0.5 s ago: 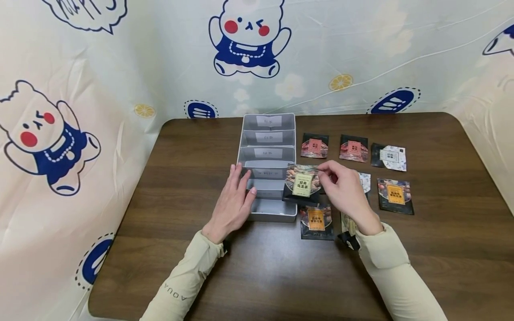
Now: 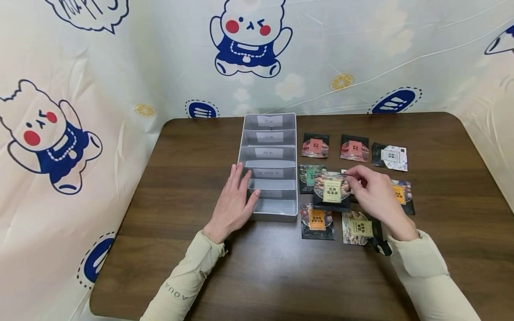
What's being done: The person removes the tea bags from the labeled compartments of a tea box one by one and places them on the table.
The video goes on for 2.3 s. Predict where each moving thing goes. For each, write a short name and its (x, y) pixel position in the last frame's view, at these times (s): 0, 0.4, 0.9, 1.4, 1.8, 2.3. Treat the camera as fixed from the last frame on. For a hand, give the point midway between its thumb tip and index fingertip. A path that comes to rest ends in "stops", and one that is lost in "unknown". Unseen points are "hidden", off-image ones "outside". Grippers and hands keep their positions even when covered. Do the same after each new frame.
black tea bag with pale yellow label: (332, 191) (363, 198) (386, 212) (408, 228) (417, 245) hidden
right hand: (340, 176) (373, 185) (393, 198) (416, 213) (425, 229) unknown

